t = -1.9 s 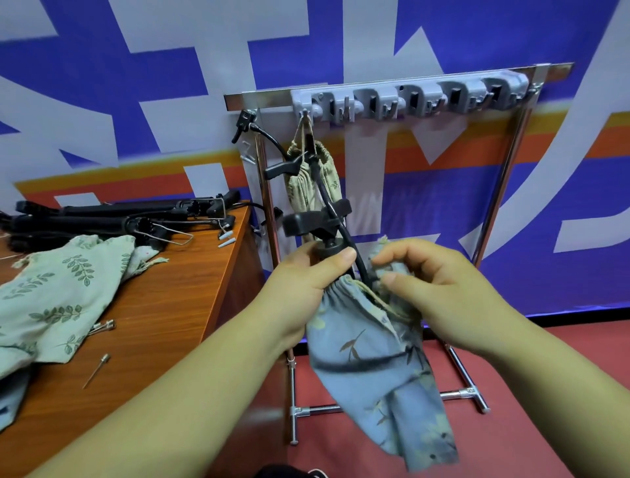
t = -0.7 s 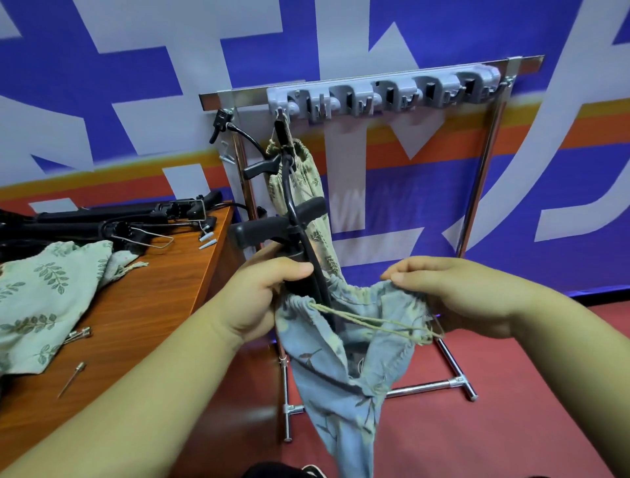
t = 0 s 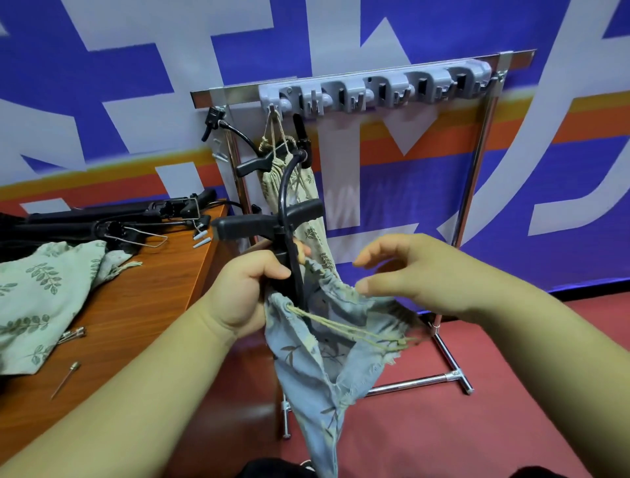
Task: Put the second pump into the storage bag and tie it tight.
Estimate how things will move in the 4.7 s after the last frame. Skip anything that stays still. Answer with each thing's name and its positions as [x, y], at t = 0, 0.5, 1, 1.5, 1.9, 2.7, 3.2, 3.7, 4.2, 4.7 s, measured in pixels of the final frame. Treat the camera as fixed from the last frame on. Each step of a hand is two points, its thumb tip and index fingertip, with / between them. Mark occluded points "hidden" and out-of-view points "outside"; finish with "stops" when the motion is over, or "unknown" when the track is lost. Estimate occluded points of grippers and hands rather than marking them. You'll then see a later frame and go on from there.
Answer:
blue floral drawstring bag: [327, 360] [325, 358] [340, 367] [350, 348] [345, 388] [335, 353] [379, 367] [368, 339] [349, 354] [363, 359]
black hand pump: [290, 276] [292, 280] [302, 308] [305, 300] [312, 305] [329, 286] [341, 295] [346, 296] [332, 290] [334, 296]
left hand: [292, 280]/[308, 260] [294, 278]/[309, 258] [304, 276]/[322, 256] [309, 256]/[311, 237] [314, 245]/[308, 243] [333, 288]/[340, 275] [343, 277]/[354, 259] [335, 281]/[347, 278] [304, 255]/[308, 264] [332, 276]/[326, 286]
right hand: [355, 287]/[356, 269] [341, 276]/[348, 278] [349, 254]/[354, 257] [381, 238]/[380, 231] [328, 312]/[331, 311] [339, 266]/[344, 267] [348, 262]/[354, 261] [350, 255]/[353, 253] [358, 243]/[353, 238] [377, 251]/[365, 240]

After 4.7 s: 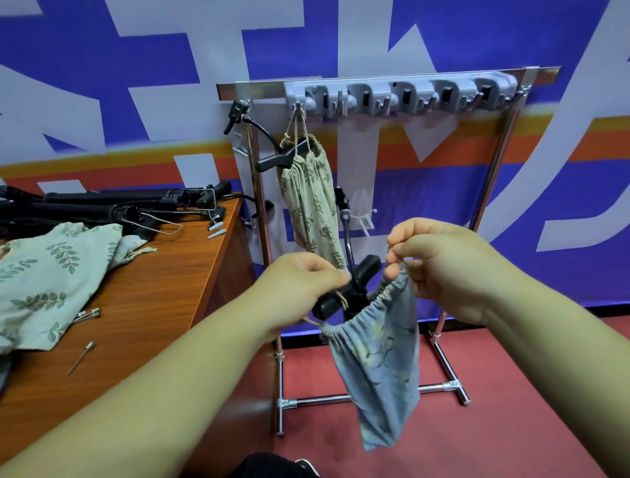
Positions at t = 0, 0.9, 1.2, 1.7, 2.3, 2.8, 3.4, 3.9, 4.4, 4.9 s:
blue floral drawstring bag: [379, 360] [384, 391] [394, 396] [379, 350] [385, 375] [335, 377] [362, 392] [316, 394] [409, 348] [391, 246]
black hand pump: [352, 296] [345, 308] [352, 316] [366, 308] [338, 315] [345, 311] [382, 311] [396, 263] [394, 247] [468, 111]
left hand: [351, 275]/[344, 285] [359, 291]/[334, 267] [363, 310]/[332, 315] [362, 307]/[349, 312] [325, 299]/[334, 282] [338, 292]/[331, 233] [341, 295]/[344, 247] [331, 280]/[348, 241] [354, 250]/[354, 220] [359, 134]/[358, 118]
right hand: [399, 254]/[389, 242] [384, 264]/[370, 249] [392, 269]/[378, 255] [411, 285]/[408, 273] [400, 284]/[400, 272] [358, 292]/[367, 279] [365, 256]/[373, 264] [337, 305]/[330, 302] [387, 243]/[386, 250] [388, 144]/[388, 155]

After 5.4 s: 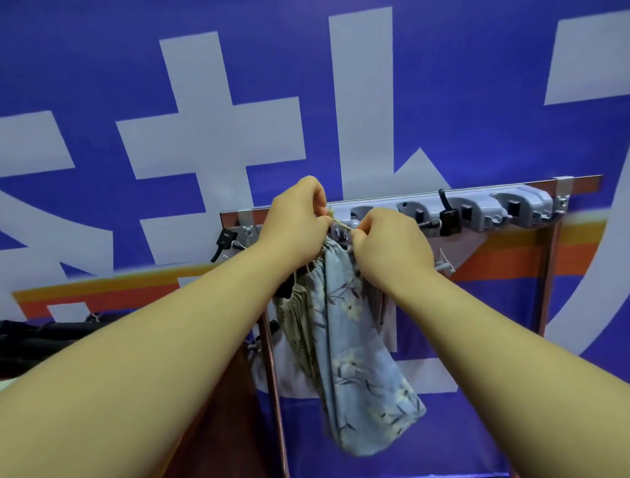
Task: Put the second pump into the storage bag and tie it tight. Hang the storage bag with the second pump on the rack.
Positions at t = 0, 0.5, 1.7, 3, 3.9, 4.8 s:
blue floral drawstring bag: [359, 360] [359, 359] [336, 352] [347, 341] [345, 329] [345, 329]
black hand pump: [448, 219] [452, 227] [382, 285] stops
green leaf-print drawstring bag: [298, 325] [298, 325] [303, 315] [283, 360] [300, 336] [300, 336]
left hand: [324, 216]/[322, 207] [332, 224]/[328, 216] [303, 308]/[277, 296] [274, 304]/[277, 283] [109, 416]/[110, 359] outside
right hand: [358, 225]/[359, 233] [366, 233]/[367, 234] [346, 326]/[358, 293] [357, 333]/[359, 289] [162, 421]/[184, 349] outside

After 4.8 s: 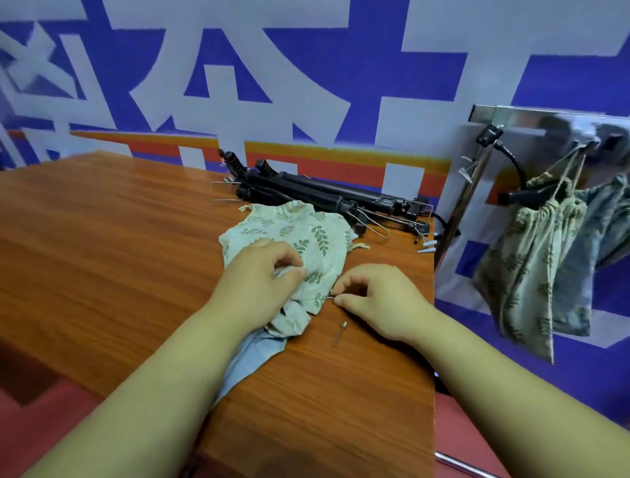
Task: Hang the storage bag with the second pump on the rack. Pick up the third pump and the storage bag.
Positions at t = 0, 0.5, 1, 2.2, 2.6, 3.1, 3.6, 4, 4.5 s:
black hand pump: [310, 192] [310, 192] [310, 192] [310, 192] [302, 189] [308, 167] [376, 149] [568, 228] outside
metal inflation needle: hidden [334, 299] [341, 293] [331, 204] hidden hidden hidden hidden hidden
left hand: [305, 268]/[303, 267] [317, 283]/[318, 279] [317, 282]/[317, 280] [323, 203]/[321, 204] [304, 203]/[294, 204] [300, 188]/[307, 201] [356, 128]/[356, 149] [533, 205]/[520, 227] outside
right hand: [336, 299]/[333, 294] [346, 298]/[335, 293] [354, 294]/[340, 284] [374, 205]/[379, 199] [328, 204]/[331, 193] [336, 177]/[333, 162] [431, 186]/[421, 166] [586, 288]/[615, 281] outside

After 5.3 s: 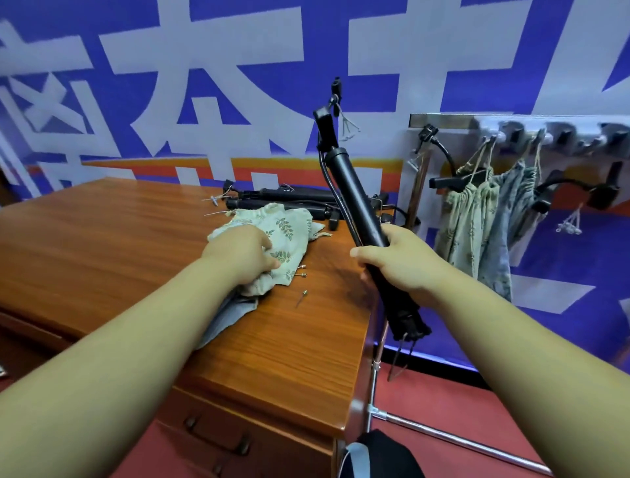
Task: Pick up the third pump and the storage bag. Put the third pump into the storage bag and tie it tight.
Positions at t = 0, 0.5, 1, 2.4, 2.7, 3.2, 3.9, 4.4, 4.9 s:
black hand pump: [366, 227] [337, 216] [309, 185] [435, 48] outside outside outside outside outside
green leaf-print drawstring bag: [276, 237] [270, 215] [273, 216] [321, 111] [475, 87] outside [550, 346] [596, 373] [544, 390]
left hand: [277, 264]/[269, 254] [257, 192]/[256, 199] [268, 191]/[267, 192] [308, 37]/[318, 25] [463, 14]/[475, 17] outside [554, 288]/[563, 305] [572, 360]/[570, 359] [556, 327]/[553, 337]
right hand: [350, 252]/[360, 244] [320, 240]/[333, 234] [288, 211]/[298, 203] [388, 95]/[396, 83] [559, 71]/[572, 56] outside [601, 409]/[595, 383] [605, 366]/[610, 347] [591, 367]/[600, 349]

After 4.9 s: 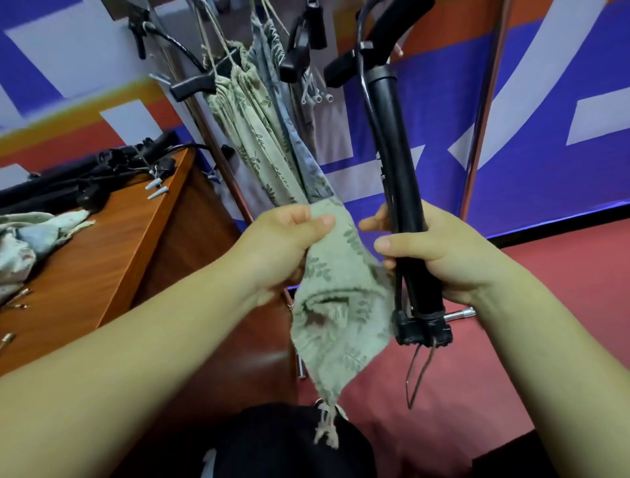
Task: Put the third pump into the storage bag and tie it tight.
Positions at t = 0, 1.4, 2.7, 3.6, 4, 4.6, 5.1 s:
black hand pump: [404, 192] [389, 206] [428, 185] [464, 136] [429, 178] [377, 213] [345, 226]
green leaf-print drawstring bag: [340, 301] [360, 303] [340, 308] [336, 309] [340, 310] [320, 315] [350, 358]
left hand: [335, 220]/[339, 232] [345, 237]/[350, 248] [322, 282]/[335, 273] [329, 267]/[343, 266] [325, 244]/[343, 236] [320, 223]/[341, 224] [351, 224]/[358, 227]
right hand: [370, 253]/[376, 226] [359, 260]/[371, 238] [421, 186]/[406, 206] [429, 161]/[428, 155] [375, 212]/[388, 198] [346, 251]/[345, 244] [337, 270]/[345, 278]

